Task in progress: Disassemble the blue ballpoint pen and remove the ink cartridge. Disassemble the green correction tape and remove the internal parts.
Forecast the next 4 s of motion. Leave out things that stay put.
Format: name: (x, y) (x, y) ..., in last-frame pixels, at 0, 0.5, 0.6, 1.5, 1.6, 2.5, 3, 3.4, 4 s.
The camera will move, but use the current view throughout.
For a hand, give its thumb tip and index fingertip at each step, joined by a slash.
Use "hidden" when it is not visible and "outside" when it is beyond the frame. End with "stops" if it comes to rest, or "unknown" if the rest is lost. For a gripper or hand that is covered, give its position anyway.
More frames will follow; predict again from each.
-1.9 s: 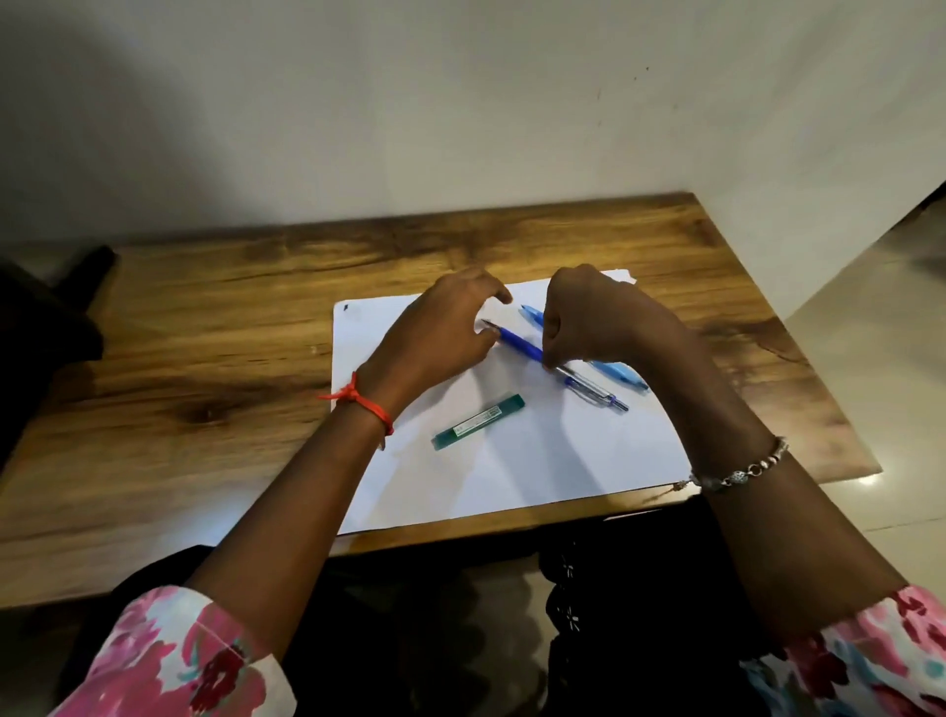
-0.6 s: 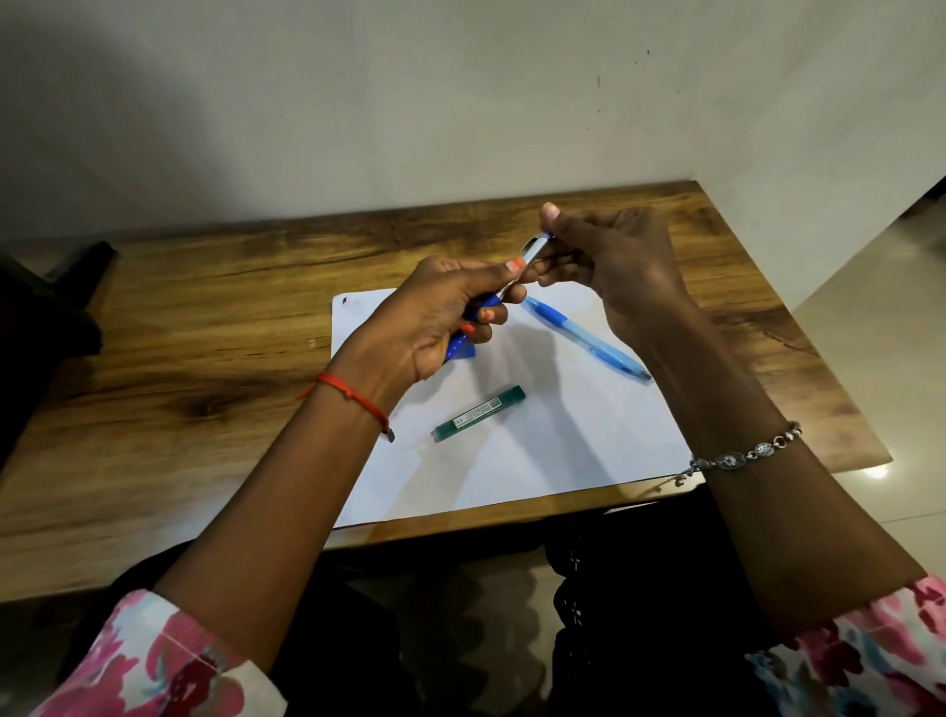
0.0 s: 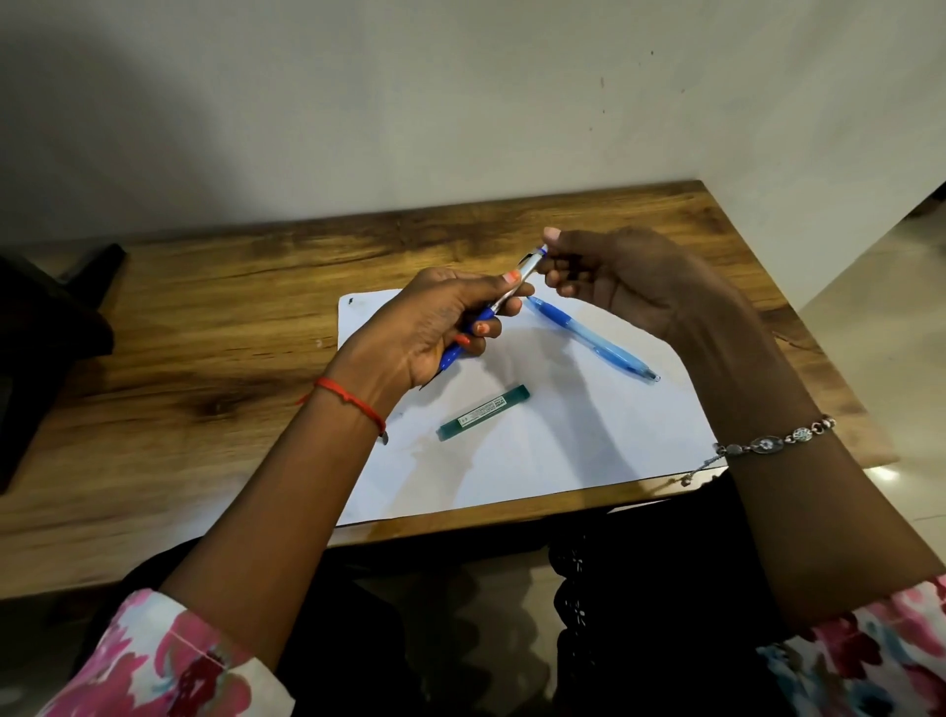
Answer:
blue and silver mechanical pencil: (488, 310) (481, 319) (478, 314) (466, 324) (466, 323) (462, 319) (466, 319) (482, 316) hidden
green pencil lead case: (483, 412) (483, 412) (483, 412) (483, 412) (483, 412) (483, 412) (483, 412) (483, 412) (486, 328)
small green case cap: (523, 392) (523, 392) (523, 392) (523, 392) (523, 392) (523, 392) (523, 392) (523, 392) (525, 307)
left hand: (516, 279)/(530, 297) (512, 282)/(526, 301) (505, 281)/(520, 300) (499, 304)/(505, 309) (497, 304)/(503, 309) (485, 304)/(481, 301) (476, 314)/(471, 305) (492, 305)/(478, 287) (497, 306)/(513, 322)
right hand: (543, 236)/(539, 250) (586, 209)/(582, 222) (568, 238)/(565, 251) (548, 351)/(548, 345) (551, 362)/(550, 354) (553, 367)/(563, 347) (546, 351)/(566, 347) (538, 358)/(540, 348) (532, 325)/(513, 302)

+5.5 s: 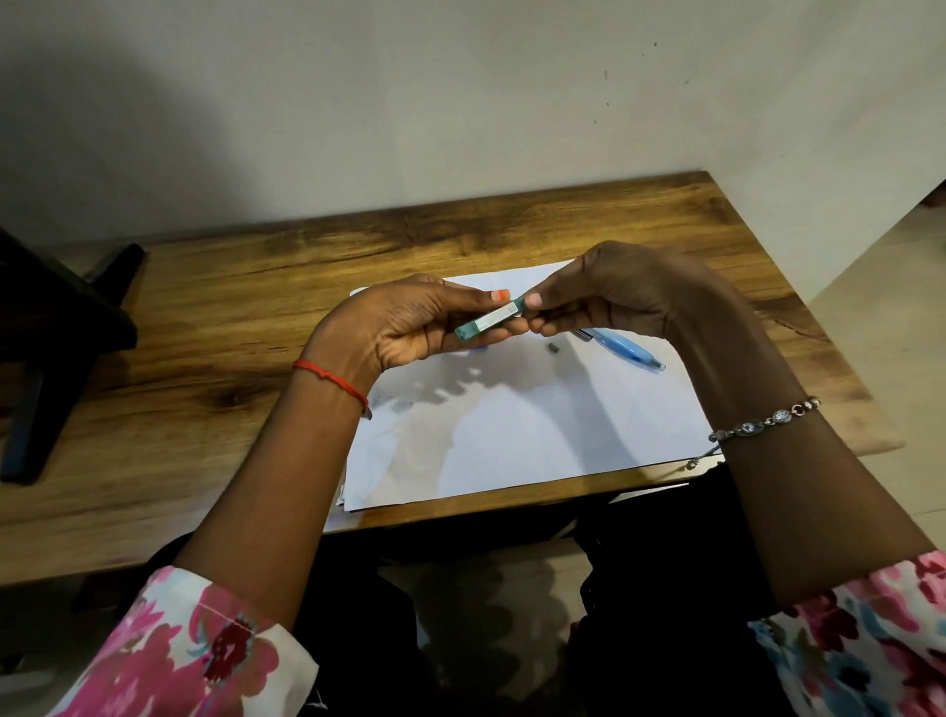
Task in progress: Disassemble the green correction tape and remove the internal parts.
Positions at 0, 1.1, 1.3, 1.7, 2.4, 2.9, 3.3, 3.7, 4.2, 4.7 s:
small green case cap: (526, 303) hidden hidden hidden hidden hidden (573, 230) (534, 247) (521, 274) (517, 294)
thin pencil lead: hidden hidden hidden (529, 279) (539, 251) (539, 251) (535, 253) (526, 273) hidden hidden
left hand: (504, 302)/(517, 312) (498, 307)/(519, 313) (499, 306)/(521, 311) (498, 304)/(521, 305) (497, 300)/(522, 293) (491, 289)/(518, 284) (492, 290)/(517, 286) (495, 294)/(515, 292) (498, 301)/(515, 300) (502, 309)/(518, 310)
right hand: (534, 306)/(519, 309) (531, 292)/(529, 300) (525, 289)/(530, 299) (529, 264)/(540, 284) (538, 233)/(551, 252) (543, 229)/(554, 251) (576, 212)/(554, 217) (539, 254)/(524, 242) (524, 280)/(511, 256) (523, 298)/(513, 283)

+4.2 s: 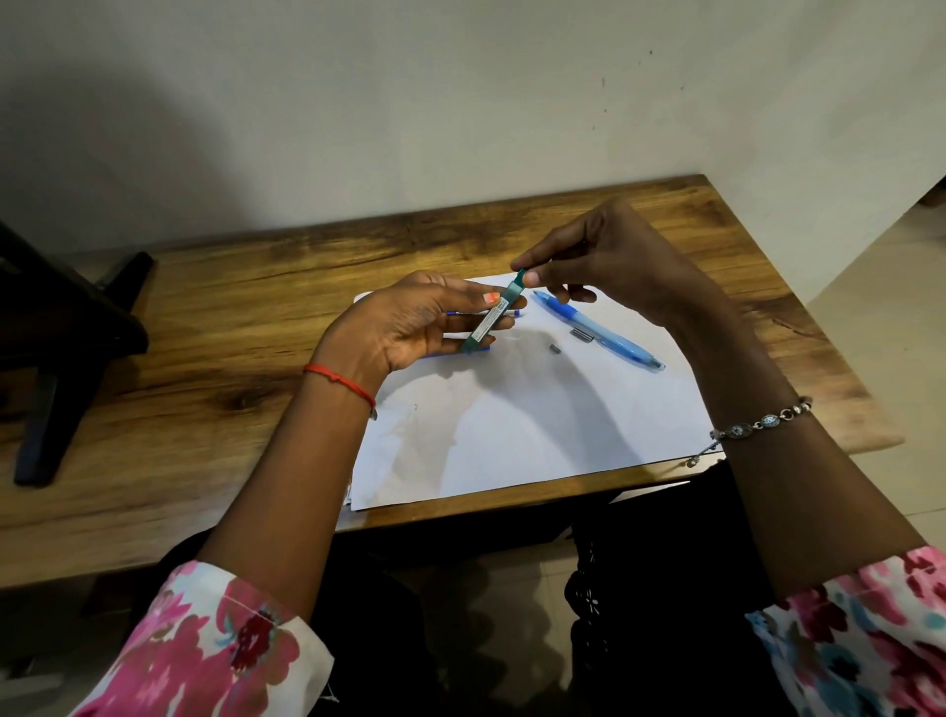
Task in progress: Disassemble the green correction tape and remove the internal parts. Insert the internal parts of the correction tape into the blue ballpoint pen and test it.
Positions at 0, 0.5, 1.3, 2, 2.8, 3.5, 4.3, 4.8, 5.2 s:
blue and silver mechanical pencil: (473, 313) (473, 313) (473, 313) (474, 294) (500, 244) (503, 245) (491, 245) stops
small gray pencil eraser: (554, 349) (554, 349) (554, 349) (554, 349) (554, 349) (554, 349) (554, 352) (546, 269) (539, 181)
green pencil lead case: (492, 315) (491, 328) (502, 380) stops
small green case cap: (520, 278) (516, 298) (540, 370) stops
thin pencil lead: hidden hidden (525, 263) (554, 219) (600, 147) (554, 174) hidden hidden hidden
left hand: (498, 304)/(515, 303) (502, 312)/(518, 313) (494, 305)/(509, 287) (480, 292)/(482, 285) (525, 251)/(516, 231) (528, 249)/(515, 231) (519, 245)/(504, 229) (522, 246)/(509, 230) (525, 247)/(512, 229)
right hand: (523, 283)/(511, 260) (523, 301)/(513, 287) (523, 273)/(523, 279) (568, 207)/(556, 213) (601, 142)/(600, 143) (544, 179)/(546, 180) (552, 356)/(555, 342) (560, 199)/(560, 183) (550, 187)/(544, 170)

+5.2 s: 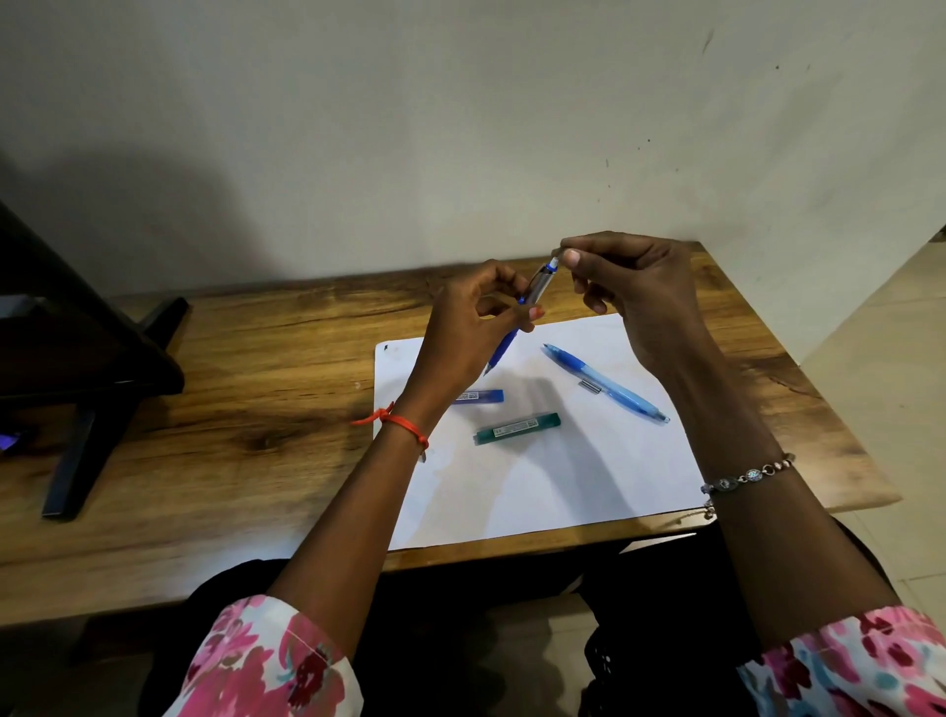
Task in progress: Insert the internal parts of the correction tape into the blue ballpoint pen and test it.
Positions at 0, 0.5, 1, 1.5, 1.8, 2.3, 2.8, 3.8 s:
blue and silver mechanical pencil: (522, 310) (521, 310) (521, 312) (514, 301) (514, 301) (518, 301) (522, 302) (599, 261)
silver pencil end cap: (590, 386) (590, 386) (590, 386) (590, 386) (591, 391) (605, 227) (571, 241) (657, 185)
left hand: (541, 307)/(531, 291) (537, 310)/(528, 294) (533, 314)/(525, 298) (529, 301)/(515, 286) (531, 301)/(518, 285) (533, 302)/(520, 286) (537, 306)/(525, 289) (531, 286)/(541, 288)
right hand: (566, 256)/(560, 242) (562, 261)/(557, 239) (560, 272)/(551, 248) (590, 380)/(586, 368) (580, 394)/(587, 371) (608, 230)/(601, 205) (575, 245)/(578, 211) (652, 198)/(621, 212)

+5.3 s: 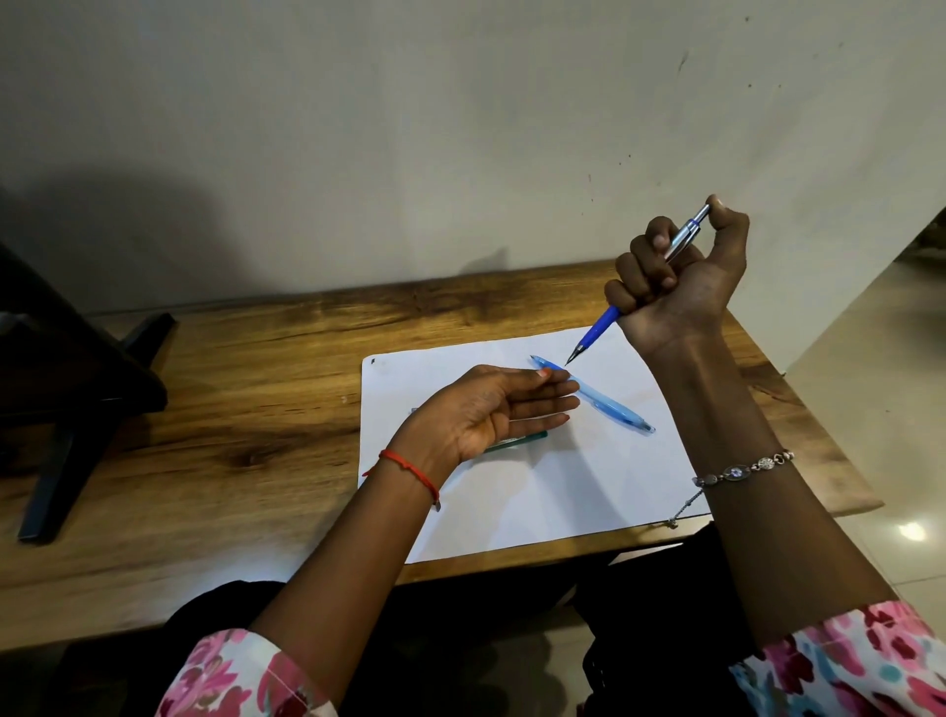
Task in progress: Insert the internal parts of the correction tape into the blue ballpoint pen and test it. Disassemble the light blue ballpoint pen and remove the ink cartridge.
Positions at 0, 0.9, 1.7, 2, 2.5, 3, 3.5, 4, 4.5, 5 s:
blue and silver mechanical pencil: (639, 285) (640, 286) (643, 285) (647, 284) (643, 284) (564, 299) (517, 327) (514, 374) (525, 390) (525, 390)
silver pencil end cap: (704, 211) (704, 215) (712, 215) (723, 223) (721, 243) (635, 284) (593, 350) (587, 381) (582, 410) (582, 410)
left hand: (547, 379)/(570, 384) (548, 378)/(568, 382) (549, 378)/(571, 382) (547, 375)/(571, 377) (561, 374)/(573, 353) (518, 315)/(523, 301) (471, 308)/(480, 305) (441, 317)/(433, 330) (448, 320)/(439, 331) (450, 321)/(445, 331)
right hand: (698, 209)/(662, 252) (702, 208)/(664, 250) (706, 211)/(665, 249) (716, 220)/(676, 250) (722, 229)/(676, 257) (618, 251)/(607, 273) (537, 336)/(534, 326) (525, 392)/(529, 369) (560, 372)/(566, 358) (569, 394)/(582, 370)

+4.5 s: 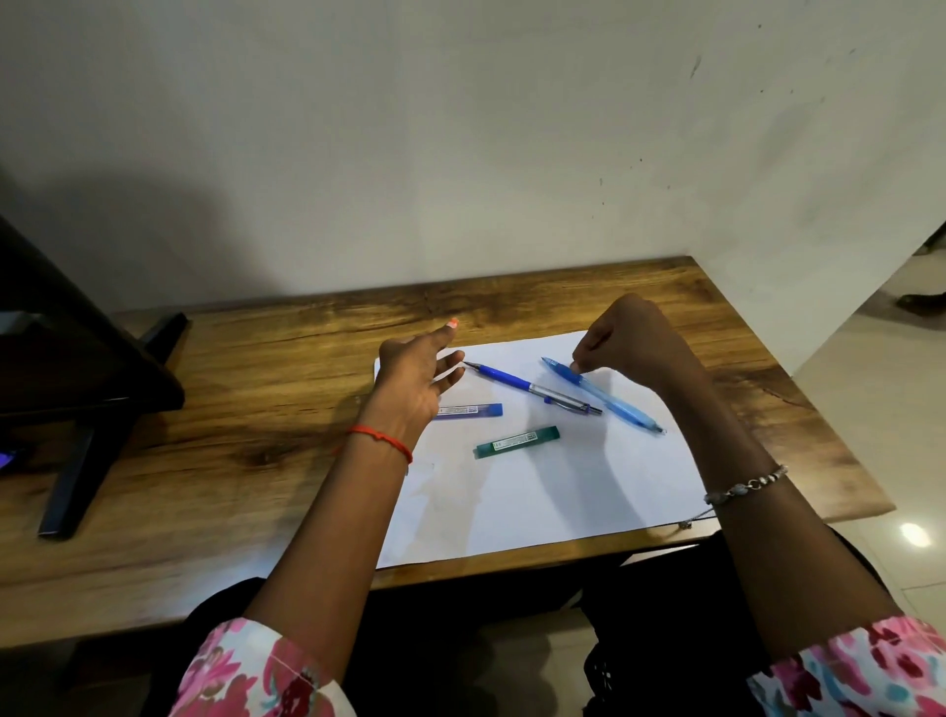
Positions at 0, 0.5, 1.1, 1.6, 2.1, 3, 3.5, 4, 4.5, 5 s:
light blue mechanical pencil: (602, 395) (602, 394) (555, 336) (528, 324) (525, 350) (521, 359) (523, 360) (521, 360) (514, 364) (514, 365)
left hand: (461, 321)/(451, 333) (463, 323)/(457, 332) (542, 345)/(538, 298) (534, 334)/(526, 314) (540, 323)/(548, 318) (536, 333)/(545, 331) (539, 334)/(546, 331) (539, 335)/(549, 333) (533, 338)/(544, 344) (534, 337)/(541, 346)
right hand: (571, 374)/(577, 360) (580, 396)/(592, 372) (539, 325)/(535, 332) (569, 267)/(554, 278) (555, 274)/(548, 285) (563, 284)/(556, 296) (561, 290)/(554, 307) (562, 292)/(554, 309) (563, 318)/(567, 337) (573, 370)/(561, 364)

